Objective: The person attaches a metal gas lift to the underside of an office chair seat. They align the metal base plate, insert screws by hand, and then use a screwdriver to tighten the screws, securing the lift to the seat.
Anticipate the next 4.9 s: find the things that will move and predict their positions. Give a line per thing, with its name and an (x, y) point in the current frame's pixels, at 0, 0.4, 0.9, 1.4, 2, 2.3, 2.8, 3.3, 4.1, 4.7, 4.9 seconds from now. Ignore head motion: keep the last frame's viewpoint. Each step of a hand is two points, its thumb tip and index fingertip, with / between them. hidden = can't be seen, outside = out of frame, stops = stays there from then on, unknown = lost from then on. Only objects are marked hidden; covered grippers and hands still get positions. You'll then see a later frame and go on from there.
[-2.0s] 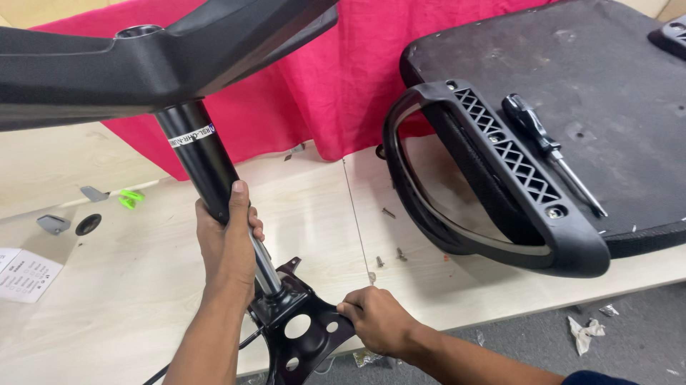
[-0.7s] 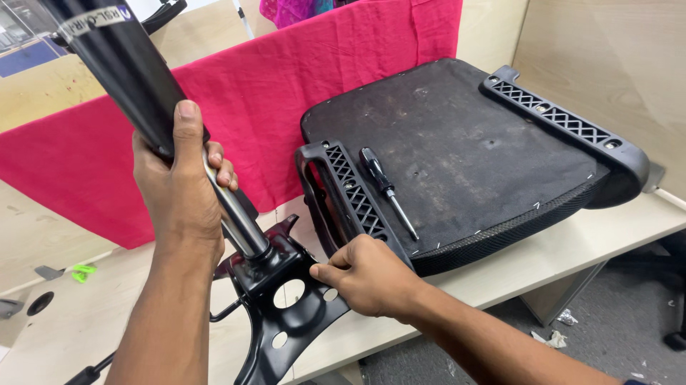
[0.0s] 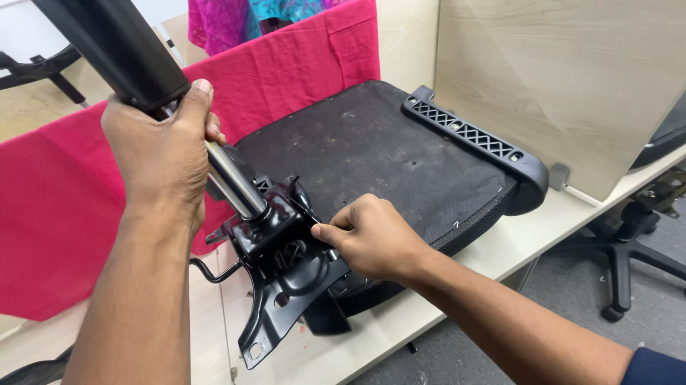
gas lift with black metal base plate: (245, 201) (298, 152) (342, 116) (350, 109) (353, 110) (352, 112) (349, 123) (348, 123) (344, 130) stops
left hand: (210, 81)/(196, 90) (278, 57)/(271, 66) (334, 38)/(331, 45) (345, 37)/(342, 47) (347, 39)/(347, 50) (344, 39)/(326, 44) (341, 159)/(323, 156) (346, 174)/(344, 185) (342, 177)/(345, 192) (341, 178)/(345, 196) (342, 178)/(346, 200)
right hand: (316, 230)/(342, 257) (349, 182)/(365, 203) (378, 143)/(397, 164) (381, 137)/(392, 154) (381, 138)/(387, 157) (381, 136)/(384, 155) (379, 133)/(387, 154) (381, 136)/(382, 153) (379, 142)/(378, 143) (385, 138)/(382, 142) (380, 144)/(380, 144)

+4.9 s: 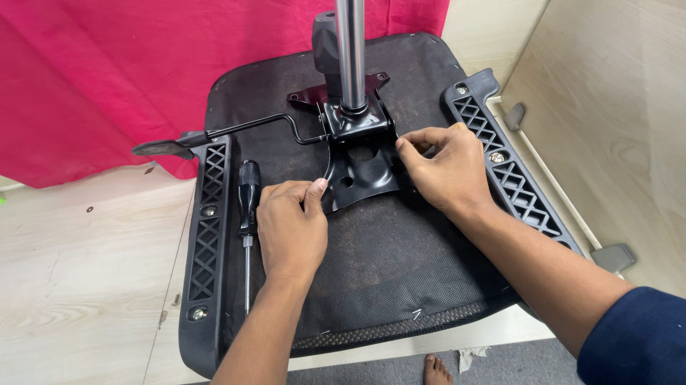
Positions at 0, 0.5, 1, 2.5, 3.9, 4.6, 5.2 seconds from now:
left hand: (323, 181)/(321, 212) (322, 184)/(320, 201) (327, 186)/(320, 196) (306, 196)/(307, 199) (307, 190)/(300, 197) (307, 192)/(304, 196) (303, 192)/(299, 199)
right hand: (402, 144)/(405, 141) (399, 151)/(399, 147) (399, 149)/(400, 145) (437, 177)/(435, 166) (438, 165)/(435, 159) (428, 171)/(433, 170) (427, 175)/(419, 169)

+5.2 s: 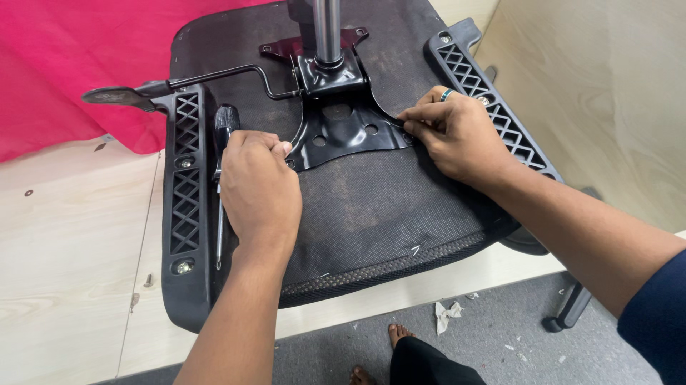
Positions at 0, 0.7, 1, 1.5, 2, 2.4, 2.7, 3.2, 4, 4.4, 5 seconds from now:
gas lift with black metal base plate: (329, 73) (329, 74) (329, 71) (329, 76) (324, 77) (242, 52) stops
left hand: (282, 144)/(278, 153) (282, 146)/(278, 153) (284, 146)/(281, 158) (280, 149)/(277, 155) (281, 152)/(277, 158) (280, 176)/(271, 160) (258, 196)/(260, 179) (175, 211)/(184, 199) (93, 305)/(100, 289) (100, 295)/(105, 280) (84, 247)/(96, 241)
right hand: (406, 125)/(398, 120) (407, 125)/(399, 117) (408, 122)/(399, 116) (409, 127)/(402, 119) (412, 120)/(405, 115) (415, 108)/(408, 109) (419, 109)/(410, 112) (299, 177)/(288, 180) (90, 288)/(91, 281) (85, 280)/(97, 280) (91, 259)/(117, 253)

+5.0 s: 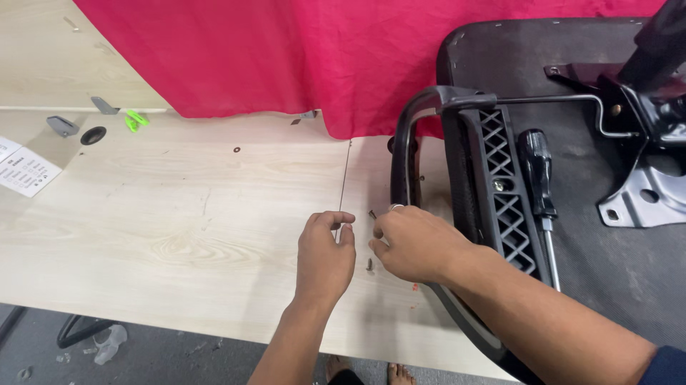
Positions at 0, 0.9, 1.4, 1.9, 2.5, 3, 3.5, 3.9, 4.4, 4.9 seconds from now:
metal screw: hidden hidden hidden hidden hidden hidden (423, 191) (380, 204) hidden hidden
metal screw: (370, 265) (370, 265) (370, 265) (370, 265) (370, 265) (370, 265) (370, 265) (370, 265) (370, 265) (350, 249)
left hand: (347, 226)/(351, 221) (333, 206)/(336, 190) (340, 216)/(357, 179) (330, 216)/(358, 201) (327, 219)/(344, 205) (329, 225)/(333, 222) (335, 261)/(323, 234) (322, 259)/(319, 243) (329, 270)/(332, 246) (343, 249)/(347, 246)
right hand: (372, 243)/(381, 242) (378, 176)/(411, 157) (389, 184)/(417, 156) (409, 193)/(415, 192) (415, 201)/(424, 204) (430, 204)/(438, 204) (418, 194)/(417, 194) (388, 210)/(387, 199) (357, 249)/(375, 252) (362, 247)/(370, 258)

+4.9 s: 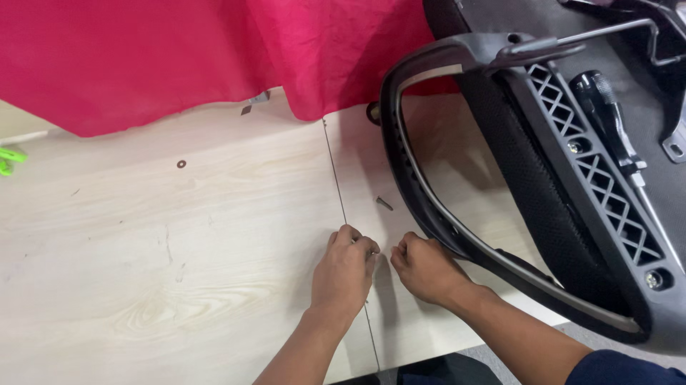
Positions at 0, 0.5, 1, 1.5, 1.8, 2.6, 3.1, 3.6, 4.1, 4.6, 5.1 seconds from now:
metal screw: (372, 253) (374, 240) (365, 236) hidden hidden (362, 252) (437, 246) (595, 234) outside hidden hidden
metal screw: (384, 203) (384, 203) (384, 203) (374, 198) (378, 220) (367, 240) (404, 210) (631, 204) outside outside outside
left hand: (375, 260)/(376, 254) (372, 245)/(373, 238) (374, 247)/(367, 205) (379, 226)/(386, 210) (378, 223)/(373, 219) (367, 240)/(362, 245) (428, 207)/(430, 199) (655, 219)/(630, 202) outside outside outside
right hand: (392, 250)/(400, 259) (391, 242)/(400, 247) (393, 245)/(402, 247) (393, 255)/(399, 256) (393, 252)/(403, 255) (397, 257)/(406, 265) (447, 191)/(449, 219) outside/(659, 232) outside outside outside

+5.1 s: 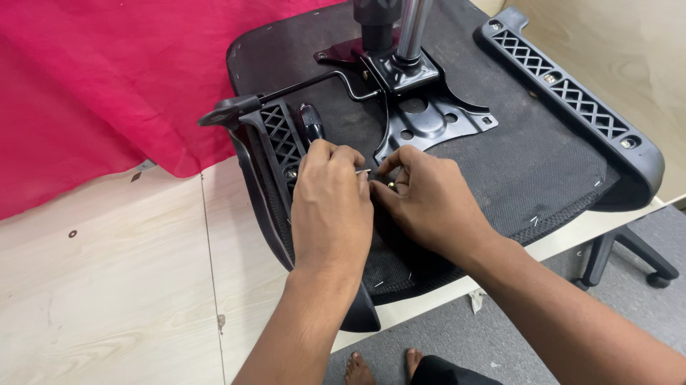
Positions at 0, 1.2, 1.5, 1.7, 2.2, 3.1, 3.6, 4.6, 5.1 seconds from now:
metal screw: hidden (483, 138) (513, 108) (507, 107) (492, 112) (489, 117) stops
metal screw: (391, 185) hidden hidden hidden (366, 178) stops
metal screw: (363, 171) (399, 186) (402, 183) stops
left hand: (363, 171)/(357, 162) (409, 188)/(401, 179) (414, 179)/(400, 168) (440, 170)/(428, 154) (505, 152)/(485, 122) (510, 152)/(487, 121) stops
right hand: (370, 184)/(386, 172) (483, 143)/(464, 126) (505, 117)/(498, 98) (514, 103)/(504, 94) (499, 107)/(492, 95) stops

